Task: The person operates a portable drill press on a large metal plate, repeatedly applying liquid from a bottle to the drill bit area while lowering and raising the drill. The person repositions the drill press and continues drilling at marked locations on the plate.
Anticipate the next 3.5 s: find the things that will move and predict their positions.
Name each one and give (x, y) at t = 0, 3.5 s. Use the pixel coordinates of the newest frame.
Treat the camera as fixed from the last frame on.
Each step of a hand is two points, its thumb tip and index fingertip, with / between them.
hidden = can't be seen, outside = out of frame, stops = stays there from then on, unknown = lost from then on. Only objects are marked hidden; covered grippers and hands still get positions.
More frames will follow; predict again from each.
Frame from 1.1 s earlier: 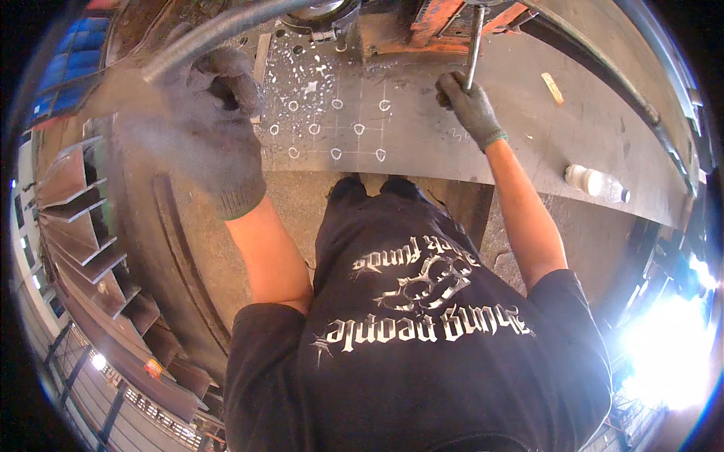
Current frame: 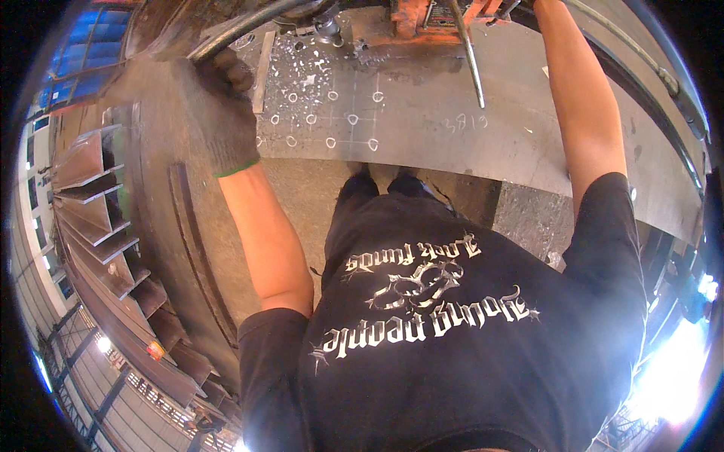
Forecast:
orange and grey portable drill press: (407, 18) (373, 29)
right hand: outside (548, 66)/(557, 70)

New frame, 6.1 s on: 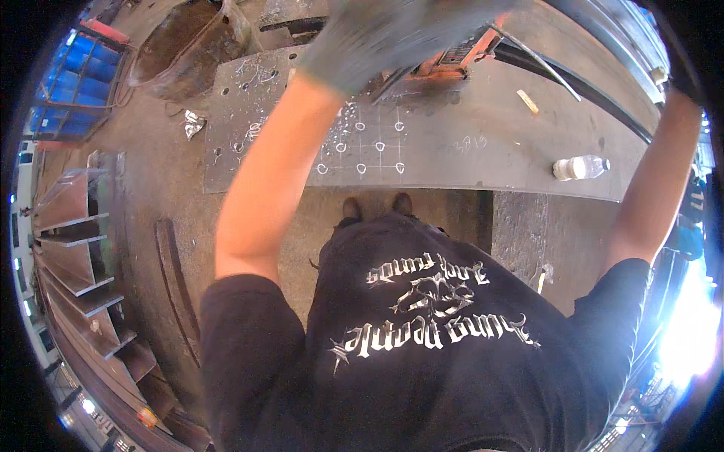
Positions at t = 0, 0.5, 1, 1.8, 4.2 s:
orange and grey portable drill press: (441, 59) hidden hidden (398, 63) hidden
left hand: outside (249, 248)/(241, 252) (232, 213)/(214, 215) (347, 87)/(328, 72) (304, 238)/(286, 239)

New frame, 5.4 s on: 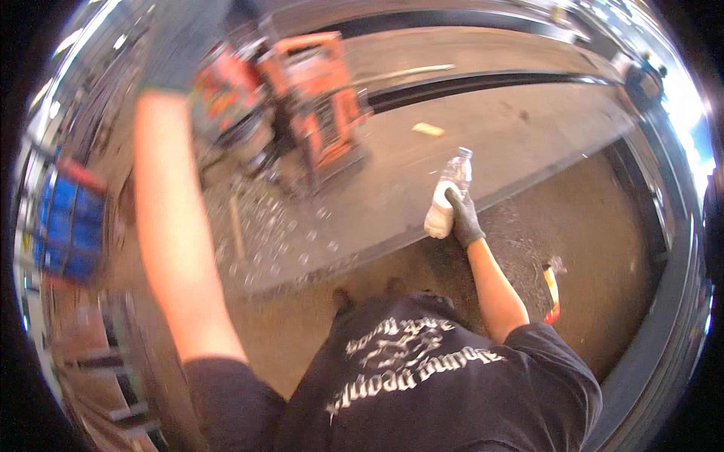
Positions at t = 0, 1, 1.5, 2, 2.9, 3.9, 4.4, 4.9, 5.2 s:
orange and grey portable drill press: (283, 102) (259, 144) (250, 137) (258, 142) (260, 147) (265, 141) (275, 134) (224, 126) (211, 122)
plastic bottle of white coolant: (448, 194) (327, 270) (334, 262) (343, 257) (350, 255) (341, 220) (341, 220) (341, 220) (350, 211)
left hand: outside outside outside outside outside/(250, 19) outside/(247, 12) (228, 8)/(232, 7) (353, 232)/(321, 208) (371, 229)/(347, 205)
right hand: (446, 190)/(445, 182) (321, 268)/(335, 252) (328, 261)/(336, 247) (333, 256)/(338, 240) (340, 254)/(344, 239) (358, 195)/(347, 163) unknown

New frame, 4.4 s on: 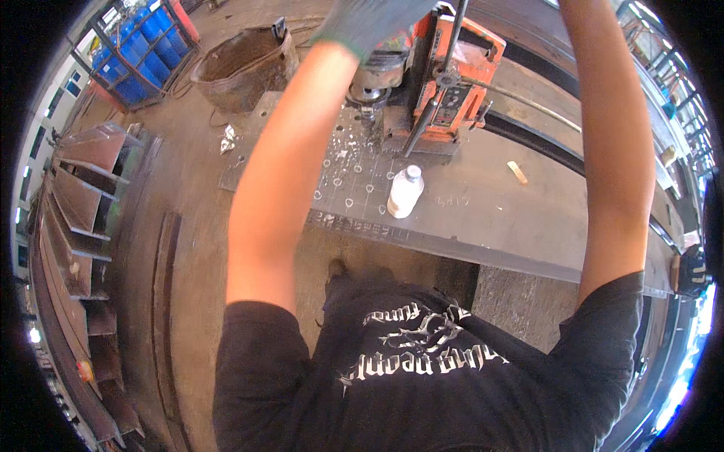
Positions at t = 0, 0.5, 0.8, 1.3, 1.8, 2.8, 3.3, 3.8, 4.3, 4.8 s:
orange and grey portable drill press: (421, 77) (383, 38) (365, 29) (353, 37) (353, 44) (350, 52) (345, 53) (370, 57) (349, 55) (349, 57)
plastic bottle of white coolant: (405, 192) (405, 192) (410, 190) (377, 190) (356, 199) (348, 203) stops
left hand: outside (404, 209)/(388, 170) (416, 217)/(408, 183) (391, 208)/(384, 187) (369, 205)/(375, 204) (361, 199)/(369, 206) stops

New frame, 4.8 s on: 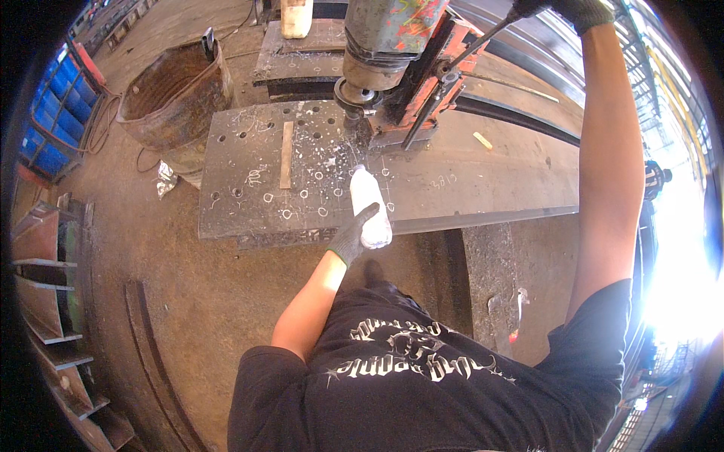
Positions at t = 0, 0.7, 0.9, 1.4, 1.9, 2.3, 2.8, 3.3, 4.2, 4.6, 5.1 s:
orange and grey portable drill press: (408, 62) (407, 63) (407, 64) (406, 65) (406, 66) (403, 66) (403, 66) (406, 65) (406, 66) (404, 65) (404, 43)
right hand: outside (498, 2)/outside outside outside outside outside outside outside outside outside outside

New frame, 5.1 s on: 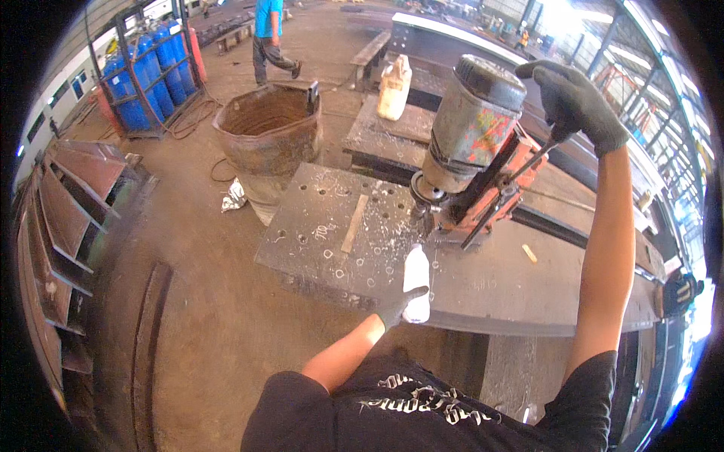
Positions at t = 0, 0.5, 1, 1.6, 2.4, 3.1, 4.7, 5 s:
orange and grey portable drill press: (475, 158) (519, 172) (541, 192) (531, 196) (531, 199) (518, 189) (511, 210) (523, 197)
plastic bottle of white coolant: (416, 284) (433, 283) (450, 291) (460, 300) (461, 299) (469, 285) (488, 280) (488, 280)
left hand: (428, 288)/(427, 284) (436, 289)/(428, 279) (442, 292)/(438, 286) (448, 297)/(448, 294) (451, 297)/(450, 293) (468, 290)/(441, 270) (575, 137)/(550, 128) (567, 121)/(543, 117)
right hand: (539, 68)/(524, 75) (533, 79)/(517, 79) (533, 99)/(521, 89) (524, 98)/(504, 76) (521, 103)/(500, 82) (497, 87)/(493, 88) (515, 131)/(514, 112) (517, 232)/(520, 213)

